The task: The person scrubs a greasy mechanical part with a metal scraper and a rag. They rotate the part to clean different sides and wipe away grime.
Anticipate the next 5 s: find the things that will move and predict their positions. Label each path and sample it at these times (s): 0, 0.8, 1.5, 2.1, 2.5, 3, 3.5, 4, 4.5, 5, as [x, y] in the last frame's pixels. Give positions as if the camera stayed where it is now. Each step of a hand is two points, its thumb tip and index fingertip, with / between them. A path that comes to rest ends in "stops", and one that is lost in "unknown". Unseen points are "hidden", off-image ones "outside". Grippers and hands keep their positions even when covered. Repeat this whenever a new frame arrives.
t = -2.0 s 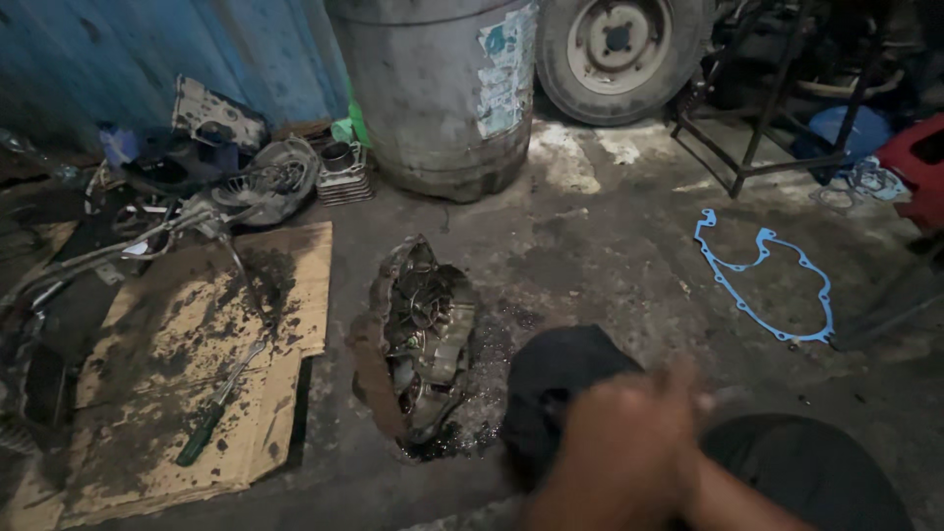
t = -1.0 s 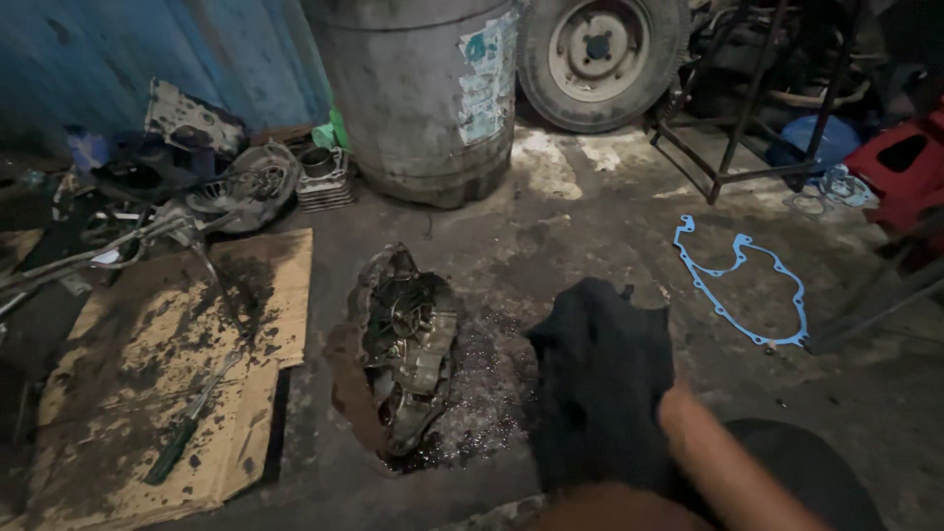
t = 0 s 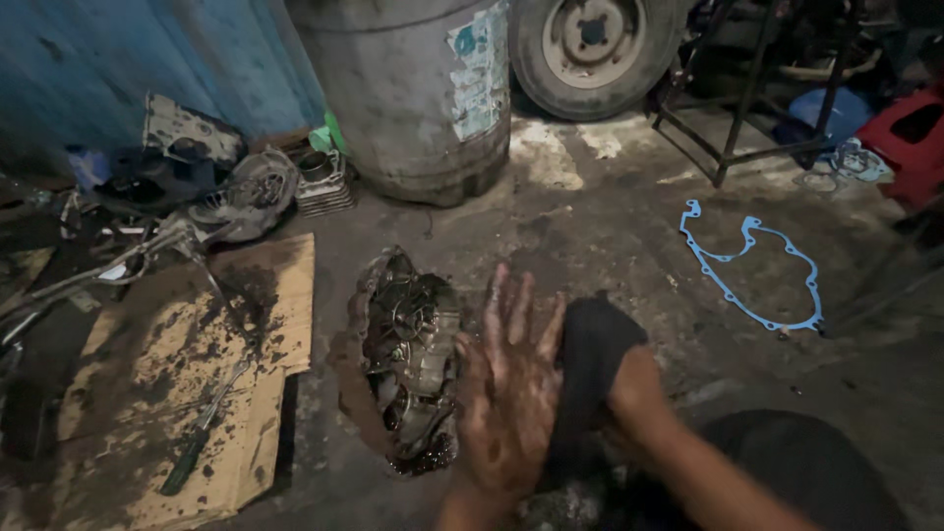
dark cloth rag: [590, 369] [567, 380] [530, 349] [477, 361] [552, 325] [593, 383] [535, 371] [517, 415] [582, 347] [545, 358]
left hand: [459, 337]/[501, 266] [540, 361]/[530, 336] [516, 340]/[477, 326] [392, 304]/[414, 327] [572, 373]/[560, 355] [576, 438]/[577, 430] [565, 385]/[542, 368] [509, 335]/[529, 351] [625, 402]/[623, 385] [620, 408]/[611, 377]
right hand: [596, 346]/[574, 332] [566, 352]/[538, 354] [547, 380]/[511, 392] [640, 321]/[547, 314] [660, 293]/[562, 274] [706, 282]/[593, 249] [545, 391]/[522, 377] [539, 419]/[546, 297] [669, 276]/[577, 267] [655, 290]/[554, 283]

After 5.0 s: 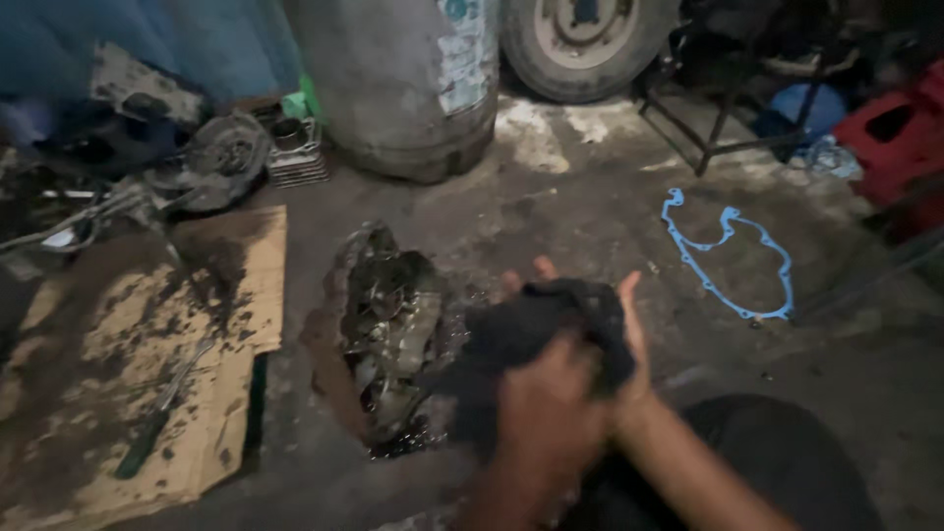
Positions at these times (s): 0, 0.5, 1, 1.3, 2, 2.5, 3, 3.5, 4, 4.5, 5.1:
dark cloth rag: [531, 339] [544, 376] [473, 341] [473, 389] [507, 486] [486, 417] [465, 341] [524, 332] [501, 348] [476, 357] [397, 357]
flat metal scraper: [686, 378] [686, 378] [686, 378] hidden hidden hidden [577, 295] [521, 284] hidden hidden [549, 304]
left hand: [607, 390]/[598, 359] [507, 349]/[518, 362] [489, 342]/[486, 369] [426, 317]/[452, 351] [486, 490]/[480, 476] [465, 364]/[493, 377] [414, 329]/[438, 322] [525, 347]/[517, 324] [498, 339]/[483, 317] [450, 338]/[426, 327] [372, 374]/[363, 339]
right hand: [644, 269]/[541, 260] [733, 239]/[624, 197] [528, 354]/[467, 364] [610, 338]/[570, 325] [666, 368]/[671, 352] [665, 374]/[671, 362] [593, 320]/[604, 321] [551, 346]/[547, 335] [533, 385]/[506, 359] [523, 399]/[503, 396] [558, 359]/[555, 372]

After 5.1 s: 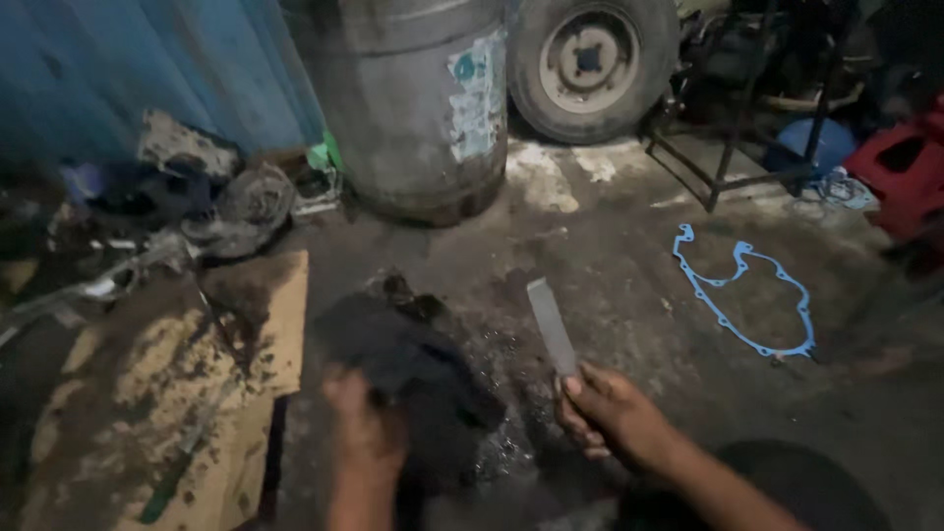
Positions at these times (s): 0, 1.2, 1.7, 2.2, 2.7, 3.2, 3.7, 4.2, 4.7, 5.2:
dark cloth rag: [413, 376] [458, 376] [518, 385] [459, 401] [569, 392] [726, 434] [713, 413] stops
flat metal scraper: [555, 332] hidden hidden [570, 312] [649, 267] [672, 293] [670, 305] [668, 316] [620, 301] [630, 313]
greasy metal engine cover: [406, 298] [406, 298] [406, 298] [406, 298] [406, 298] [406, 298] [406, 298] [406, 298] [392, 368] [487, 393]
left hand: [389, 391]/[382, 358] [396, 313]/[422, 341] [499, 347]/[494, 354] [417, 345]/[438, 369] [586, 406]/[568, 390] [743, 472]/[722, 462] [674, 454]/[679, 441] [356, 359]/[312, 352] [420, 368]/[391, 340] [506, 434]/[475, 363]
right hand: [569, 385]/[566, 398] [526, 449]/[511, 444] [536, 416]/[540, 432] [589, 332]/[593, 365] [658, 297]/[651, 310] [701, 320]/[689, 339] [706, 371]/[696, 348] [661, 341]/[660, 351] [649, 324]/[649, 333] [632, 333]/[628, 314]

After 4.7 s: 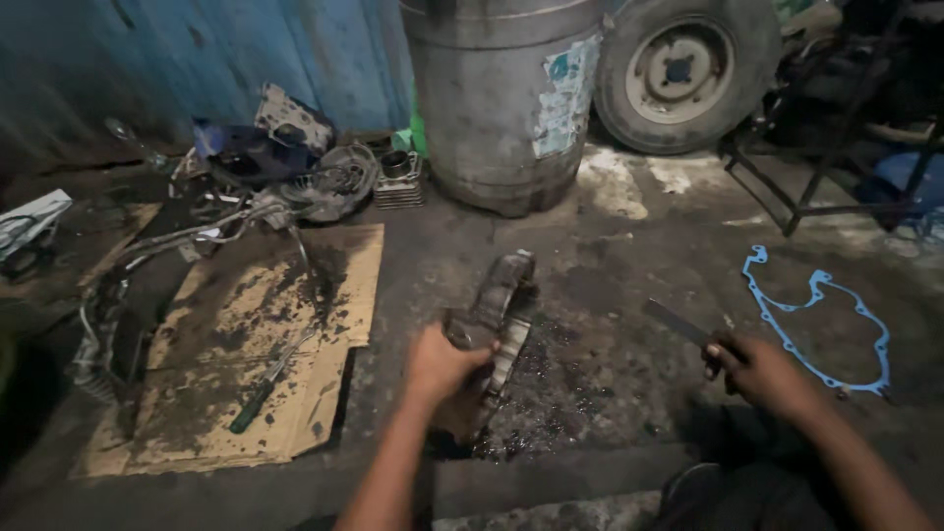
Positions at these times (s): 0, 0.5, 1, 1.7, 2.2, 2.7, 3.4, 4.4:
flat metal scraper: [684, 326] [696, 332] [648, 340] [590, 365] [613, 368] [623, 360] [627, 357] [607, 360]
greasy metal engine cover: [490, 339] [572, 366] [571, 342] [557, 336] [547, 338] [541, 344] stops
left hand: [496, 355]/[471, 330] [567, 426]/[545, 359] [567, 414]/[531, 333] [550, 411]/[525, 313] [546, 404]/[522, 320] [542, 407]/[511, 323] [543, 400]/[510, 313] [541, 389]/[506, 306]
right hand: [713, 351]/[712, 361] [697, 351]/[694, 334] [687, 370]/[675, 345] [648, 424]/[625, 383] [642, 418]/[626, 382] [653, 413]/[640, 384] [647, 401]/[639, 375] [637, 402]/[617, 380]

